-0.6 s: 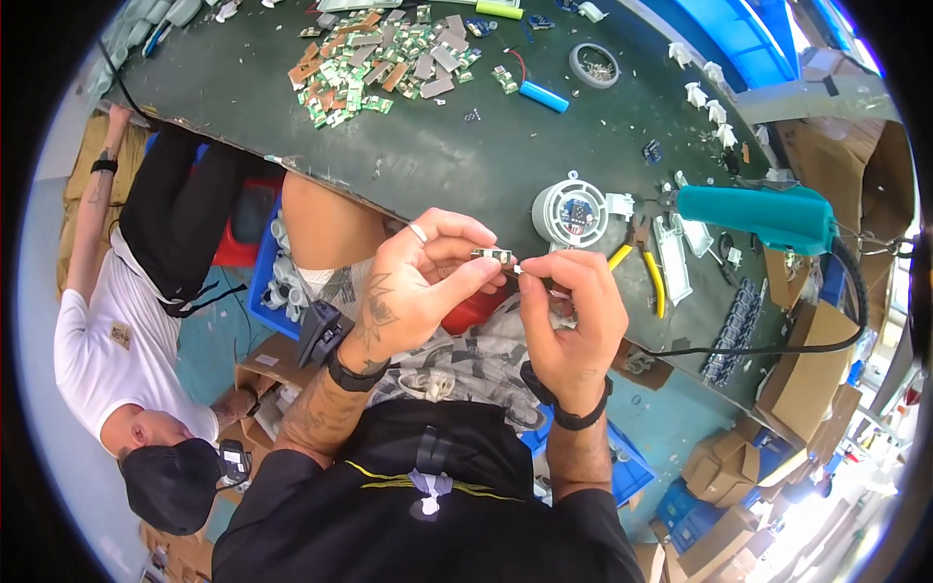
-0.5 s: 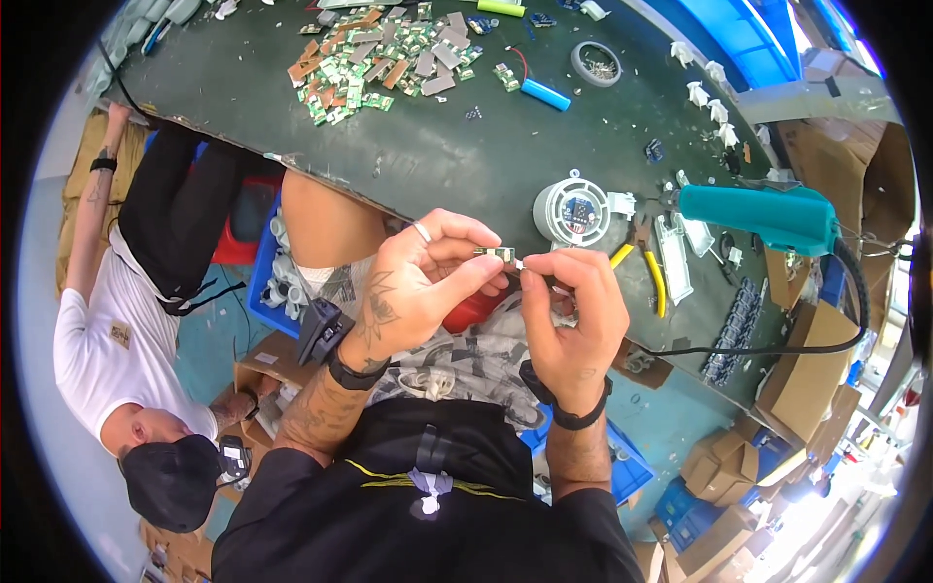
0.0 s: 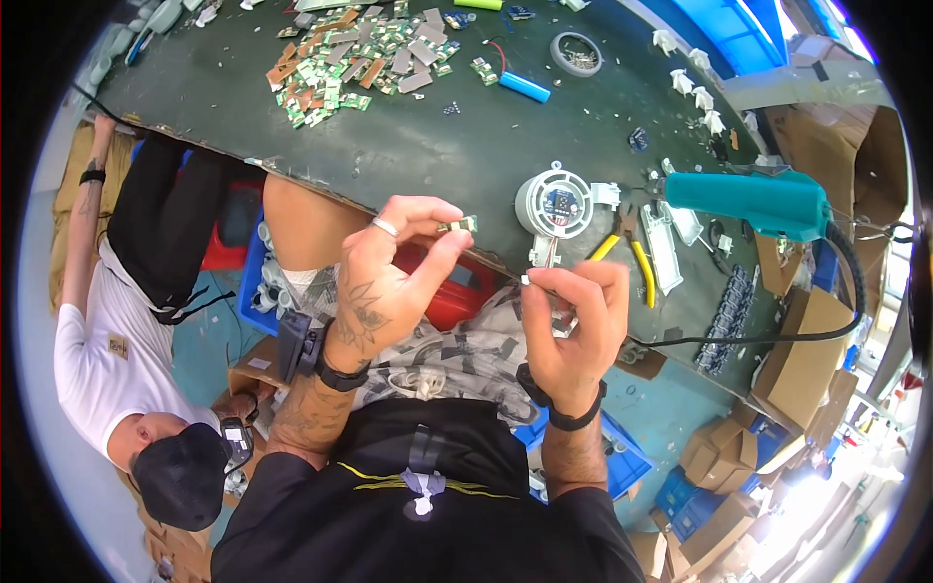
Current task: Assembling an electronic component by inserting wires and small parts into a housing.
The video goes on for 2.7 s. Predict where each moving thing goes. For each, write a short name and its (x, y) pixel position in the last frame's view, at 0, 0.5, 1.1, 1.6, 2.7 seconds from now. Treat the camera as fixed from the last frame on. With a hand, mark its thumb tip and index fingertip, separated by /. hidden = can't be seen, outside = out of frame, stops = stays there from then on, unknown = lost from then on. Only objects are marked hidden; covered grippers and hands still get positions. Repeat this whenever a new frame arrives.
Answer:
small green circuit board: (459, 224) (462, 201) (466, 170) stops
round white plastic housing with wires: (555, 204) (555, 204) (536, 235) (515, 236) (516, 231)
thin metal screwdriver: (560, 308) (574, 306) (571, 307) (542, 320) (528, 304)
left hand: (456, 239)/(451, 217) (495, 215)/(568, 161) (534, 256)/(566, 243) (518, 261)/(549, 251) (528, 267)/(552, 252)
right hand: (535, 287)/(541, 272) (541, 289)/(557, 278) (558, 281)/(574, 276) (533, 287)/(554, 288) (534, 295)/(546, 288)

